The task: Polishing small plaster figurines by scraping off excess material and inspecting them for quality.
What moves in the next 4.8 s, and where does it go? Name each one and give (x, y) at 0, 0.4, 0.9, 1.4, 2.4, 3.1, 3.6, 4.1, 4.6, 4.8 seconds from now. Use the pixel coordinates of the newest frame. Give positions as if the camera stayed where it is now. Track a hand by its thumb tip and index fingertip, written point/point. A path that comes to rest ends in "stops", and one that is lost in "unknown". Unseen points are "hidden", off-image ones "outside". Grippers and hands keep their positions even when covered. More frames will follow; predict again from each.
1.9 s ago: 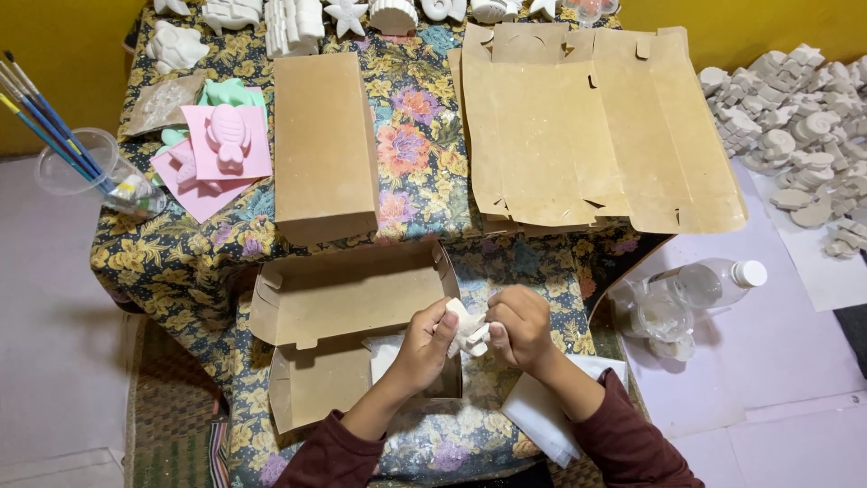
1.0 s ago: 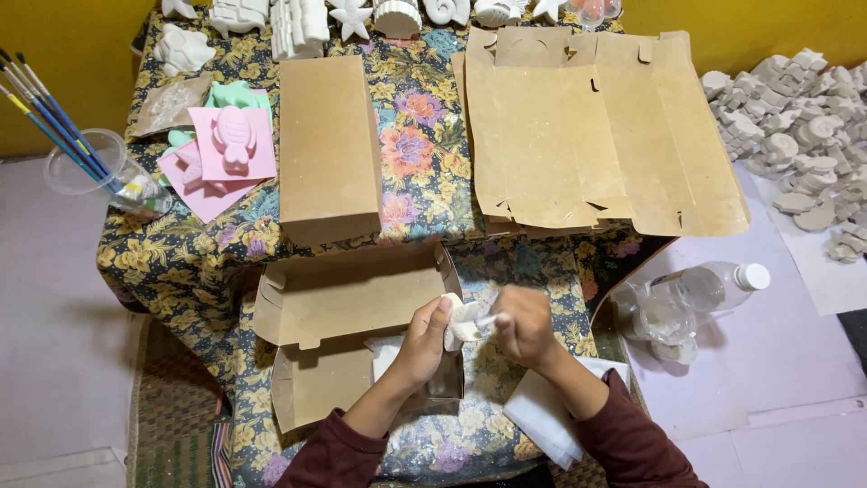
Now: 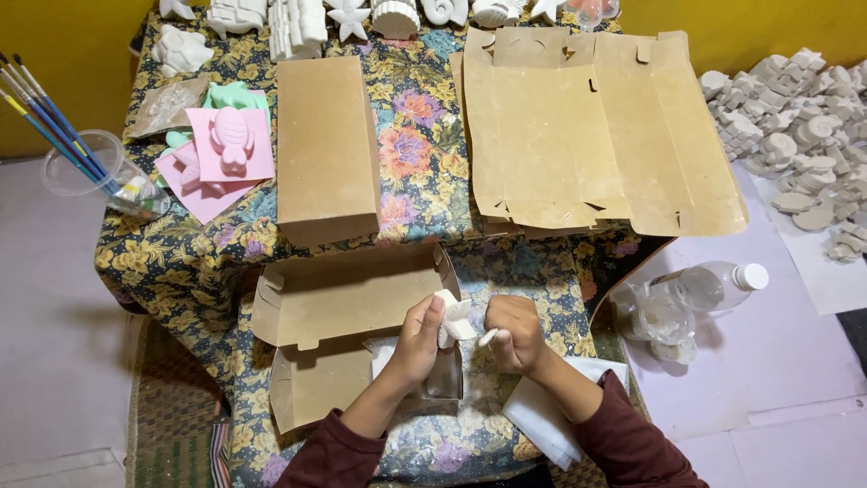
small thin scraping tool: (492, 335) (483, 335) (479, 348) (492, 362) (479, 318) (497, 321) (494, 331) (487, 325) (495, 329) (500, 357)
left hand: (439, 290)/(453, 321) (442, 294)/(456, 323) (444, 297)/(456, 324) (454, 319)/(473, 322) (449, 305)/(463, 324) (453, 308)/(465, 324) (439, 297)/(457, 313) (439, 297)/(458, 308) (463, 311)/(472, 321) (450, 303)/(467, 315)
right hand: (496, 337)/(492, 342) (464, 354)/(490, 337) (462, 358)/(491, 343) (474, 343)/(474, 316) (482, 320)/(484, 310) (486, 316)/(491, 311) (484, 331)/(488, 324) (476, 330)/(483, 307) (473, 335)/(472, 310) (475, 340)/(476, 322)

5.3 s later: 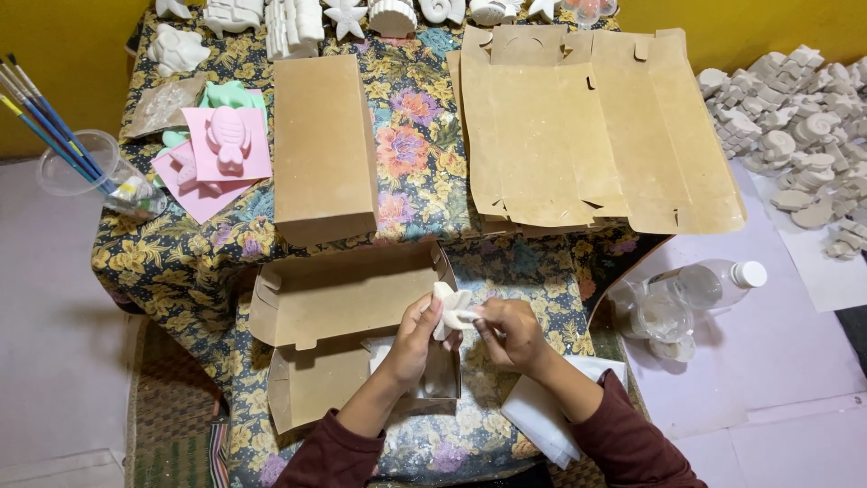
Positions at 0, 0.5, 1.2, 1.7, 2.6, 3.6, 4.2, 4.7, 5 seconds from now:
white plaster star figurine: (452, 310) (457, 314) (454, 312) (455, 323) (455, 326) stops
small thin scraping tool: (473, 316) (483, 316) (484, 312) (500, 322) (479, 319) (475, 323) (472, 327) (489, 309) (485, 337)
left hand: (437, 301)/(457, 317) (443, 304)/(462, 320) (441, 303)/(460, 315) (448, 311)/(463, 325) (446, 301)/(457, 336) (454, 302)/(458, 338) (448, 300)/(457, 340) (449, 301)/(462, 345) (465, 314)/(468, 333)
right hand: (481, 320)/(478, 311) (484, 313)/(486, 316) (486, 312)/(486, 315) (489, 325)/(489, 307) (481, 324)/(484, 315) (483, 327)/(487, 327) (485, 327)/(487, 327) (482, 316)/(483, 306) (472, 336)/(468, 318)

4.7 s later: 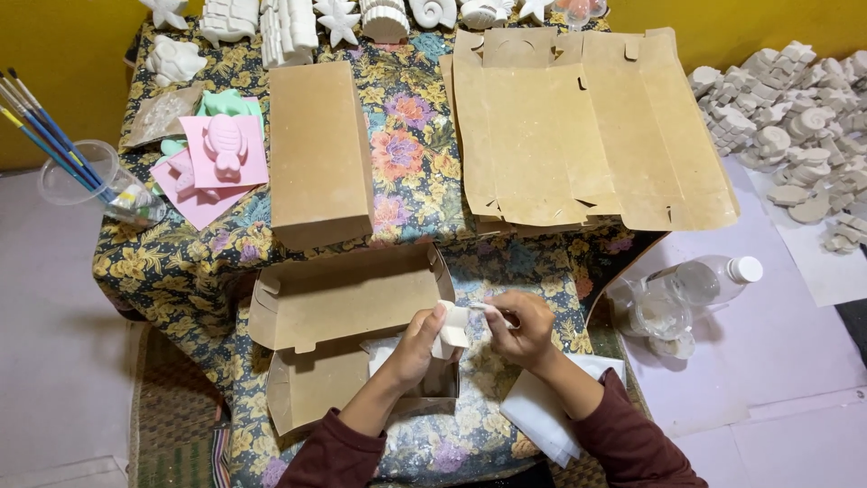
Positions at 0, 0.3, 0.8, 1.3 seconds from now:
small thin scraping tool: (486, 309) (482, 337) (488, 325) (473, 324)
left hand: (446, 301)/(460, 345) (462, 314)/(466, 333) (438, 301)/(461, 327) (447, 301)/(459, 321)
right hand: (480, 316)/(481, 306) (470, 335)/(466, 318) (487, 329)/(481, 311) (477, 327)/(478, 319)

